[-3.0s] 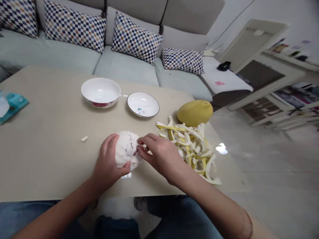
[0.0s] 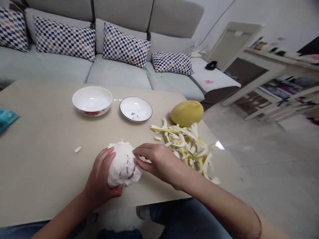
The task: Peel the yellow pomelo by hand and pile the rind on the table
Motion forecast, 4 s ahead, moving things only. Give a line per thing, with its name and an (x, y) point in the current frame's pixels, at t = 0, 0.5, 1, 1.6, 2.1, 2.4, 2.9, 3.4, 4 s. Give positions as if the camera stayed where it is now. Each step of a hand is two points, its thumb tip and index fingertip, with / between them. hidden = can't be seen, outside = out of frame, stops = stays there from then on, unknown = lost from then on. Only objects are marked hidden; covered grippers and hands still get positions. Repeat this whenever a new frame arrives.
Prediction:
peeled white pomelo: (123, 164) (124, 165) (127, 169) (125, 166) (125, 167) (125, 168) (124, 167) (125, 167) (126, 170)
left hand: (119, 177)/(116, 154) (119, 178)/(118, 156) (117, 181)/(120, 161) (121, 178)/(118, 157) (123, 178)/(121, 160) (122, 179)/(120, 162) (122, 180)/(121, 162) (122, 180)/(120, 161) (123, 183)/(122, 168)
right hand: (136, 159)/(134, 157) (138, 157)/(139, 159) (137, 157)/(139, 161) (151, 159)/(146, 155) (139, 165)/(140, 167) (141, 165)/(138, 167) (138, 161)/(138, 164) (136, 166)/(135, 161) (140, 163)/(139, 165)

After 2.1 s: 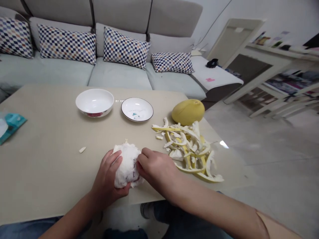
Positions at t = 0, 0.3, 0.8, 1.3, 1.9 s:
left hand: (126, 176)/(124, 158) (125, 177)/(123, 161) (126, 178)/(124, 160) (126, 178)/(123, 160) (126, 181)/(125, 166)
right hand: (141, 163)/(143, 165) (143, 164)/(140, 165) (140, 160)/(141, 163) (139, 164)/(138, 159) (142, 162)/(141, 164)

